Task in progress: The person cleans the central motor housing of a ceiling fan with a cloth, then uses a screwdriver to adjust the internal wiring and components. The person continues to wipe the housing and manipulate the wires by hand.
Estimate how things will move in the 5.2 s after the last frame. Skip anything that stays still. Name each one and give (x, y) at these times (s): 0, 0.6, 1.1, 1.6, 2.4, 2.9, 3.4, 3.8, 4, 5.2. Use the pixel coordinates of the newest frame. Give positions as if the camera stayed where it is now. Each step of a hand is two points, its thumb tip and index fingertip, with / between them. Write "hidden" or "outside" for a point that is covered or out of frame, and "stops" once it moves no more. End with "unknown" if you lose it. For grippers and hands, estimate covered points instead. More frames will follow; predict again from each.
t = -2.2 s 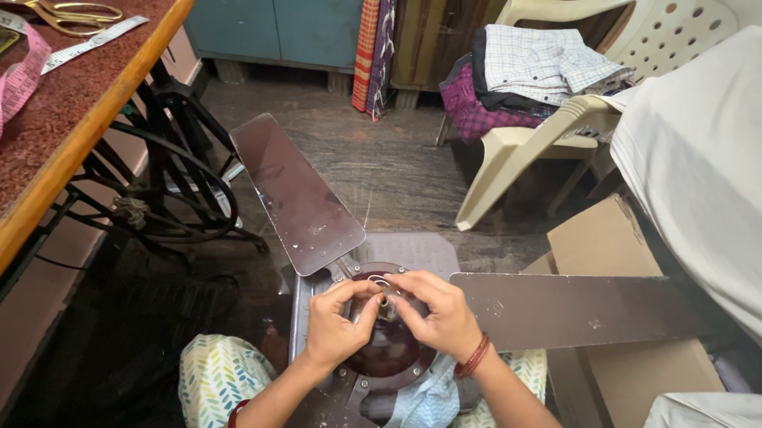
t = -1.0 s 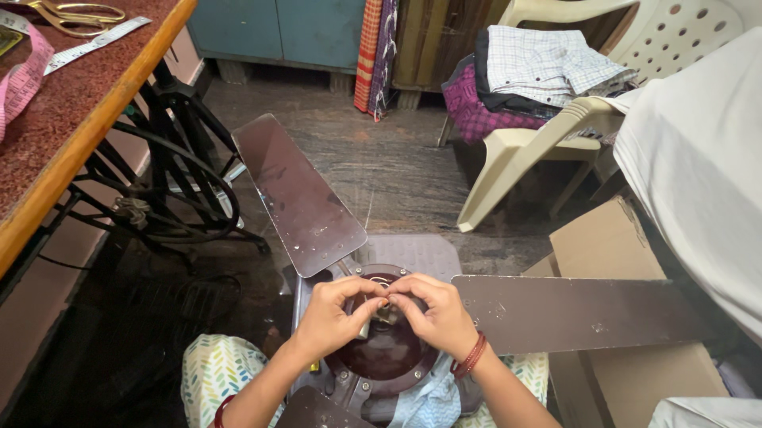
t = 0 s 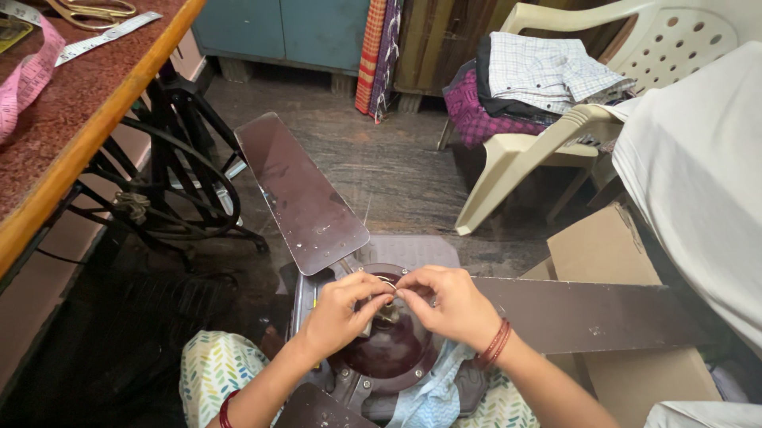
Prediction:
white capacitor with wires: (379, 303) (380, 289) (379, 288) (382, 288) stops
left hand: (387, 300)/(389, 288) (386, 302)/(383, 290) (386, 302)/(385, 291) (387, 300)/(386, 292) (390, 303)/(392, 293) (390, 304)/(396, 294) (392, 300)/(393, 292) (392, 303)/(396, 293) (384, 309)/(397, 296) (388, 301)/(376, 297)
right hand: (402, 294)/(399, 287) (402, 297)/(399, 288) (407, 296)/(398, 287) (402, 285)/(406, 295) (403, 292)/(408, 296) (410, 306)/(413, 294) (408, 289)/(409, 281) (405, 287)/(411, 294) stops

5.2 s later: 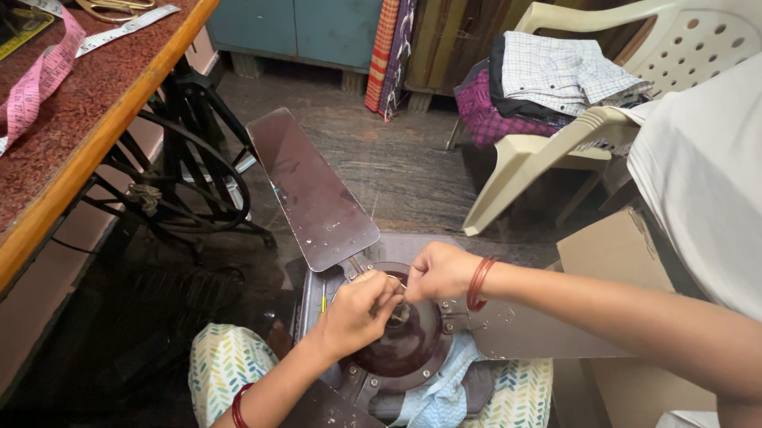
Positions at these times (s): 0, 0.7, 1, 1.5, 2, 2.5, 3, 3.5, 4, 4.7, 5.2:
light blue cloth: (438, 394) (438, 394) (438, 394) (438, 394) (431, 394) (472, 375) (461, 356) (435, 333) (413, 308) (412, 287) (447, 306)
white capacitor with wires: (395, 288) (385, 302) (386, 301) (375, 310) stops
left hand: (398, 300)/(386, 296) (398, 298)/(380, 291) (400, 294)/(383, 288) (349, 281)/(351, 278) (314, 304)/(305, 286) (507, 390)/(482, 303) (454, 339)/(486, 336) (416, 293)/(450, 276) (392, 302)/(395, 260) (398, 320)/(398, 256) (393, 318)/(402, 280)
right hand: (409, 298)/(416, 297) (426, 307)/(420, 294) (416, 296)/(416, 286) (462, 346)/(444, 326) (428, 421)/(432, 384) (435, 397)/(442, 344) (468, 380)/(473, 310) (441, 383)/(434, 368) (390, 341)/(401, 303) (379, 327)/(399, 303) (449, 327)/(465, 334)

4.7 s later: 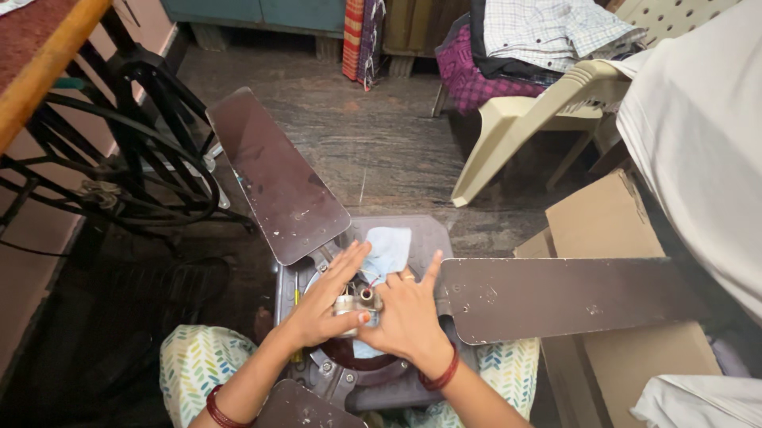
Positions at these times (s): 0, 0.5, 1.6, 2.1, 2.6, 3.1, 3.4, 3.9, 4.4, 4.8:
light blue cloth: (383, 279) (420, 297) (374, 259) (414, 265) (462, 305) (436, 289) (433, 289) (495, 290) (470, 279) (468, 294)
left hand: (367, 318)/(367, 247) (362, 315)/(373, 272) (360, 316)/(338, 235) (360, 314)/(345, 237) stops
right hand: (351, 323)/(373, 296) (426, 318)/(442, 325) (381, 272)/(346, 263) (419, 306)/(405, 273) (476, 337)/(460, 315) (444, 316)/(428, 302) (437, 312)/(423, 301) (489, 289)/(497, 283) (423, 295)/(424, 286) (464, 281)/(466, 266)

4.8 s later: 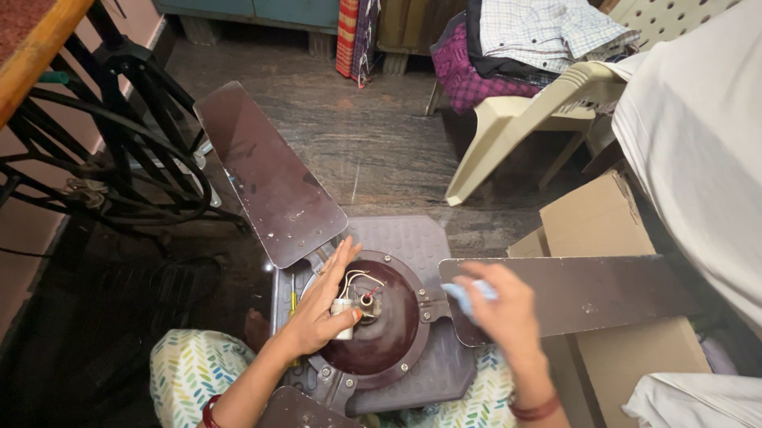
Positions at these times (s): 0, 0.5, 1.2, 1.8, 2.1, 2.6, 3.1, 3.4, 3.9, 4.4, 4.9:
light blue cloth: (468, 295) (507, 298) (457, 287) (439, 276) (436, 298) (463, 271) (449, 281) (439, 301) (407, 289) (402, 330) (413, 309)
left hand: (358, 316)/(346, 237) (360, 316)/(347, 237) (359, 318)/(348, 239) (359, 318)/(348, 239) (357, 320)/(348, 239) (357, 318)/(347, 239) (356, 319)/(349, 238) (356, 318)/(350, 237) (355, 318)/(362, 246) (353, 316)/(375, 273) (351, 315)/(369, 284)
right hand: (463, 281)/(465, 266) (499, 316)/(466, 301) (451, 324)/(435, 305) (431, 311)/(415, 284) (459, 354)/(431, 329) (438, 297)/(436, 264) (459, 294)/(460, 260) (442, 309)/(424, 285) (400, 298)/(387, 271) (399, 366)/(389, 339) (407, 345)/(400, 318)

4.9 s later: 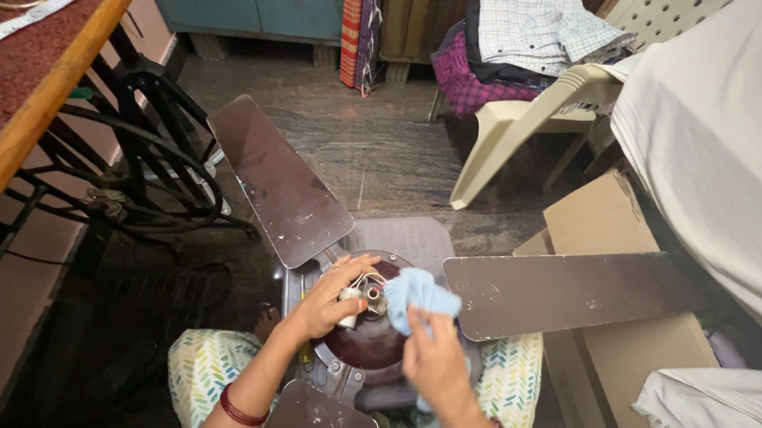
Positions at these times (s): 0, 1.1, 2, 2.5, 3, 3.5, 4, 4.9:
light blue cloth: (419, 303) (349, 340) (384, 372) (402, 370) (380, 386) (402, 338) (427, 370) (240, 382)
left hand: (361, 308)/(377, 280) (362, 293)/(386, 270) (360, 285)/(383, 271) (361, 284)/(384, 267) (361, 283)/(385, 268) (353, 264)/(385, 268) (316, 281)/(331, 253) (235, 301)/(247, 308)
right hand: (415, 338)/(408, 312) (299, 387)/(315, 325) (381, 404)/(364, 383) (389, 395)/(366, 376) (368, 427)/(340, 404) (407, 357)/(383, 324) (427, 369)/(436, 355) (278, 351)/(293, 343)

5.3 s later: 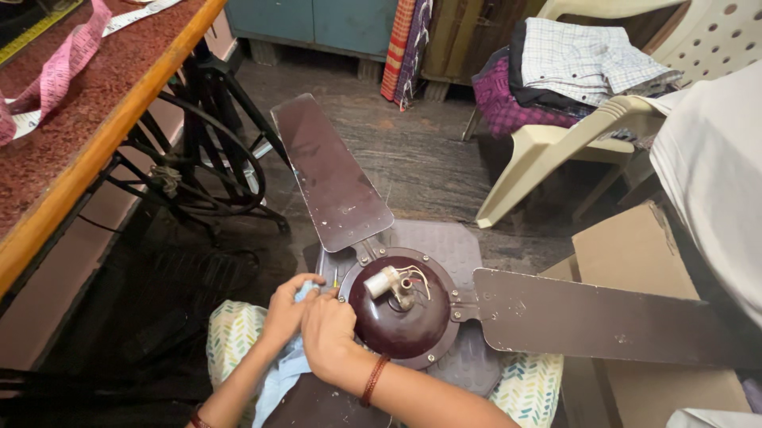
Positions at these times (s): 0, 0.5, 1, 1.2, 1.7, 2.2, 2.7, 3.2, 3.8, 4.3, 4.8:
light blue cloth: (288, 357) (286, 351) (295, 337) (297, 337) (298, 338) (315, 369) stops
yellow screwdriver: (335, 291) (327, 302) (318, 312) (321, 308) (306, 308) (363, 355) (367, 354) (370, 350) (362, 344) (352, 342) (352, 343)
left hand: (319, 288)/(321, 282) (333, 288)/(314, 288) (332, 292)/(319, 280) (331, 291)/(318, 281) (314, 296)/(317, 295) (365, 323)/(356, 316) (346, 292)/(374, 260) (395, 273)/(412, 258) (371, 286)/(402, 267) stops
right hand: (324, 307)/(330, 291) (326, 315)/(338, 287) (321, 328)/(329, 297) (329, 330)/(334, 297) (342, 330)/(347, 302) (367, 361)/(357, 363) (371, 355)/(360, 354) (368, 351)/(367, 358) (362, 342)/(354, 351) (363, 340)/(349, 341) (362, 341)/(349, 342)

